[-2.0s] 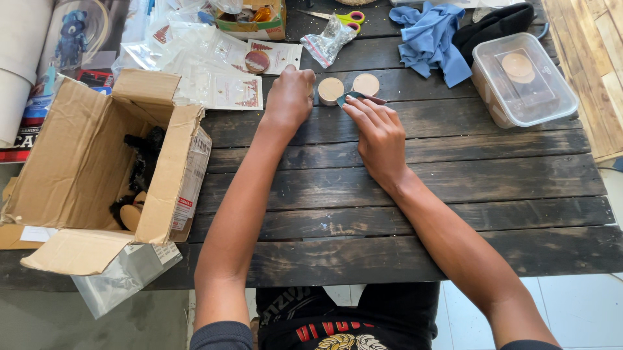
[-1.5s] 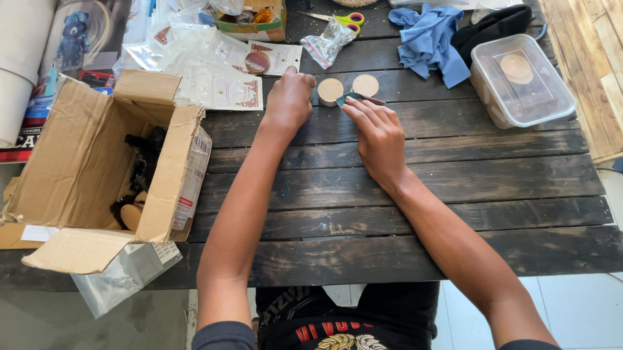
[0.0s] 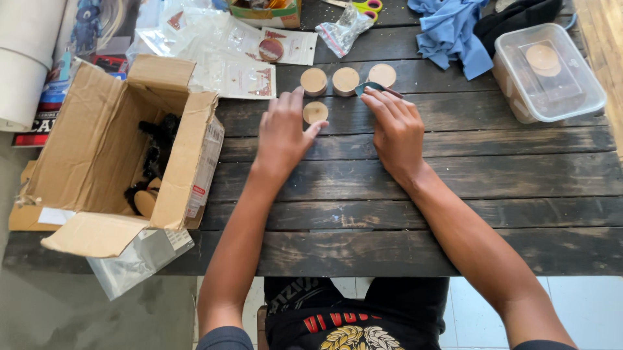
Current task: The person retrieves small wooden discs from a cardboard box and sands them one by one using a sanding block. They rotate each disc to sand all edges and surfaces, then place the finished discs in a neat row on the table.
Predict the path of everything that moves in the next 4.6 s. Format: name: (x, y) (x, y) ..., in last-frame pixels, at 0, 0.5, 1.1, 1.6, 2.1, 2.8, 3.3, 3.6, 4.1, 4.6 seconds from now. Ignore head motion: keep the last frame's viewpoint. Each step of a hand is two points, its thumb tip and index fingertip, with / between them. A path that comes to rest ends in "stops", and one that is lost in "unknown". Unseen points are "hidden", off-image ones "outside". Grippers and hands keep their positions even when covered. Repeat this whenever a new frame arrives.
folded sandpaper: (377, 88) (374, 89) (370, 94) (373, 86) (362, 93) (362, 98) (350, 122) (358, 110) stops
wooden disc with red marking: hidden (280, 138) (300, 126) (348, 134) (347, 130) (346, 128) (342, 129) stops
left hand: (323, 127)/(301, 90) (285, 157)/(281, 130) (315, 144)/(307, 116) (350, 138)/(357, 132) (357, 139)/(352, 130) (352, 137)/(348, 135) (335, 138)/(335, 145) (349, 138)/(342, 146) (348, 138)/(341, 149) (344, 138)/(341, 147)
right hand: (378, 106)/(360, 96) (377, 107)/(358, 97) (372, 112)/(353, 103) (379, 109)/(362, 96) (370, 112)/(354, 103) (364, 116)/(358, 109) (345, 142)/(326, 135) (358, 128)/(339, 117) stops

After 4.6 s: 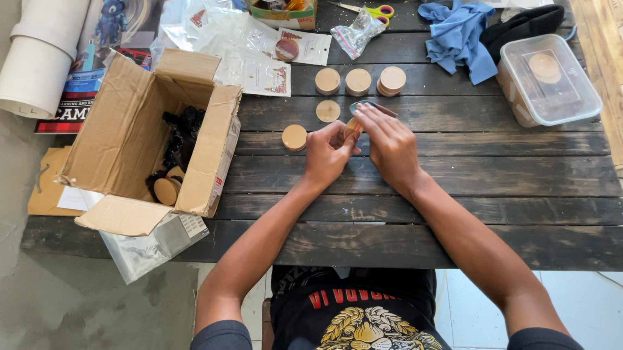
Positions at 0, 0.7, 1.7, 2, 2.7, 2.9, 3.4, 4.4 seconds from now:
wooden disc with red marking: (352, 127) (354, 120) (349, 125) (348, 124) (345, 122) (343, 120) (339, 121) (337, 122)
left hand: (357, 135)/(354, 143) (353, 123)/(355, 126) (352, 129)/(350, 134) (343, 134)/(343, 139) (352, 128)/(344, 126) (350, 123)/(344, 119) (349, 126)/(343, 133) (351, 128)/(340, 136)
right hand: (370, 123)/(353, 113) (375, 117)/(361, 107) (369, 119)/(352, 109) (358, 131)/(337, 124) (379, 114)/(361, 102) (375, 116)/(358, 105) (366, 121)/(349, 110) (369, 125)/(349, 114)

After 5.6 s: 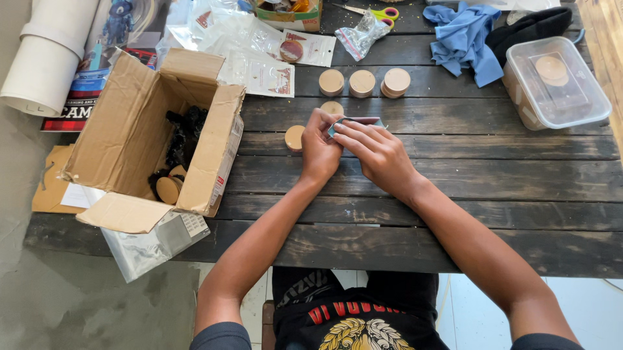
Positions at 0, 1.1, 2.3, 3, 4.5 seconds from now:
folded sandpaper: (356, 123) (369, 114) stops
left hand: (346, 130)/(334, 124) (350, 128)/(345, 121) (353, 128)/(347, 126) (351, 130)/(345, 128) (349, 125)/(336, 110)
right hand: (354, 140)/(333, 137) (363, 133)/(345, 124) (366, 130)/(346, 121) (364, 136)/(343, 125) (368, 132)/(347, 120)

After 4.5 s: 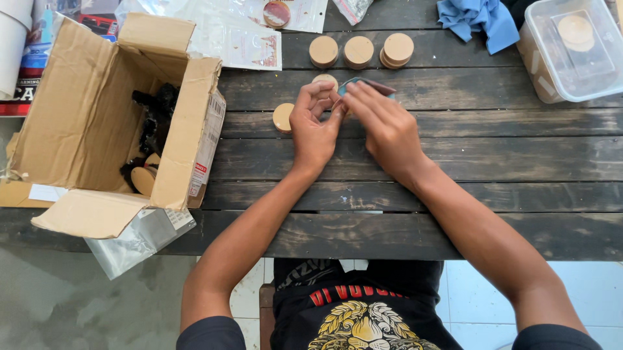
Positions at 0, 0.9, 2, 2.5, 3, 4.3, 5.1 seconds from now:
folded sandpaper: (368, 87) (381, 78) (375, 80) (377, 79) (374, 79) stops
wooden disc with red marking: (339, 103) (343, 101) (350, 105) (351, 105) (351, 105) (348, 99) (347, 98)
left hand: (345, 100)/(330, 83) (340, 94)/(339, 82) (347, 104)/(340, 106) (349, 105)/(340, 107) (349, 104)/(340, 107) (344, 97)/(343, 88) (349, 103)/(341, 106)
right hand: (366, 110)/(343, 95) (382, 99)/(359, 83) (374, 101)/(353, 88) (376, 99)/(355, 86) (374, 100)/(353, 86) (378, 97)/(355, 83) (370, 99)/(350, 85)

